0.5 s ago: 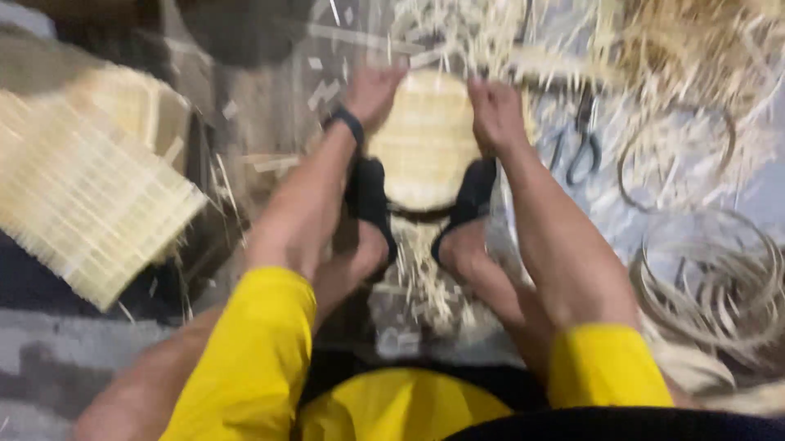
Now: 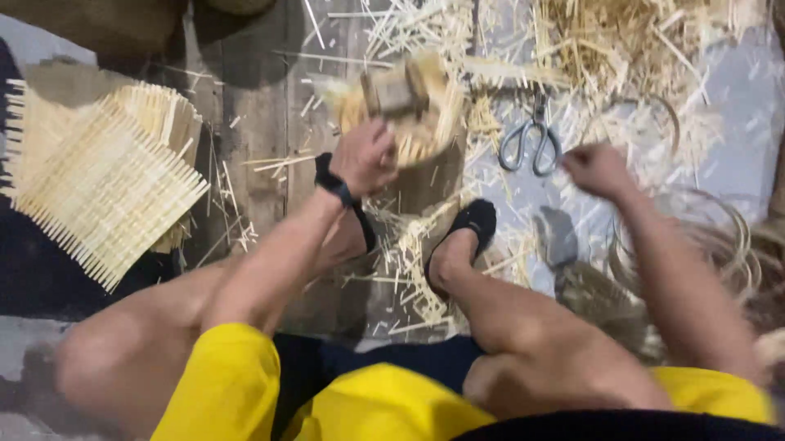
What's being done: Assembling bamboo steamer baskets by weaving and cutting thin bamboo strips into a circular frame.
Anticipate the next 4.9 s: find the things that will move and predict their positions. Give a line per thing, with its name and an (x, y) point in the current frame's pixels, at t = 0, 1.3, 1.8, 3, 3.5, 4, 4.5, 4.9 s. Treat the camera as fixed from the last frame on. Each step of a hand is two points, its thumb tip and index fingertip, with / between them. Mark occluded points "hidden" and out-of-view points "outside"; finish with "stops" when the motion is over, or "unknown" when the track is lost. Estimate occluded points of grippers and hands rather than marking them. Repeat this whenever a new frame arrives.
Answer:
round woven bamboo basket on wooden mold: (397, 108) (411, 164) (420, 162) (423, 166) (420, 170) (419, 168) (422, 174) (425, 172)
large blue-handled scissors: (536, 123) (468, 168) (477, 162) (484, 158) (488, 163) (484, 160) (476, 158) (479, 154)
left hand: (393, 162)/(386, 156) (425, 190)/(409, 125) (447, 191)/(429, 131) (454, 183)/(437, 137) (441, 201)/(445, 156) (431, 199)/(413, 136) (410, 205)/(432, 149) (431, 212)/(428, 140)
right hand: (559, 164)/(566, 163) (456, 189)/(461, 202) (488, 188)/(507, 181) (494, 177)/(512, 168) (496, 181)/(516, 175) (483, 179)/(513, 169) (485, 174)/(509, 166) (489, 174)/(510, 163)

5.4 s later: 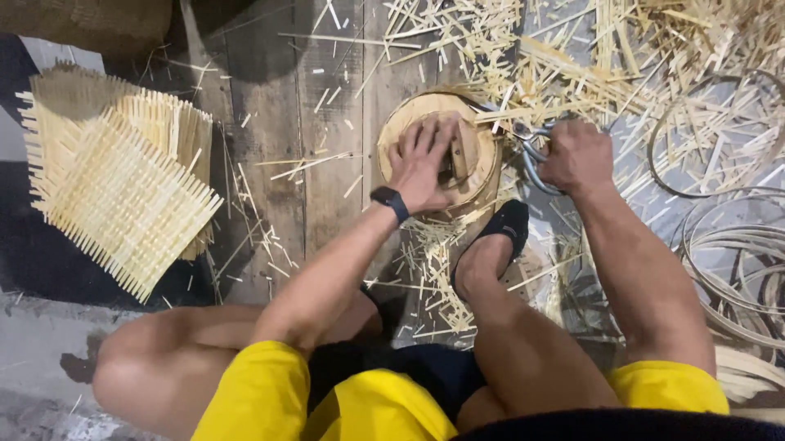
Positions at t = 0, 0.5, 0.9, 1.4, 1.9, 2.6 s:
large blue-handled scissors: (522, 132) (523, 133) (522, 131) (526, 141) (596, 109) (596, 109)
left hand: (454, 187)/(451, 111) (462, 192)/(467, 123) (446, 198)/(475, 144) (459, 171)/(472, 146) (455, 106)/(448, 100) (409, 124)/(402, 125)
right hand: (545, 150)/(561, 137) (535, 149)/(561, 137) (523, 155)/(560, 135) (540, 151)/(555, 145) (535, 150)/(546, 142) (497, 173)/(500, 171)

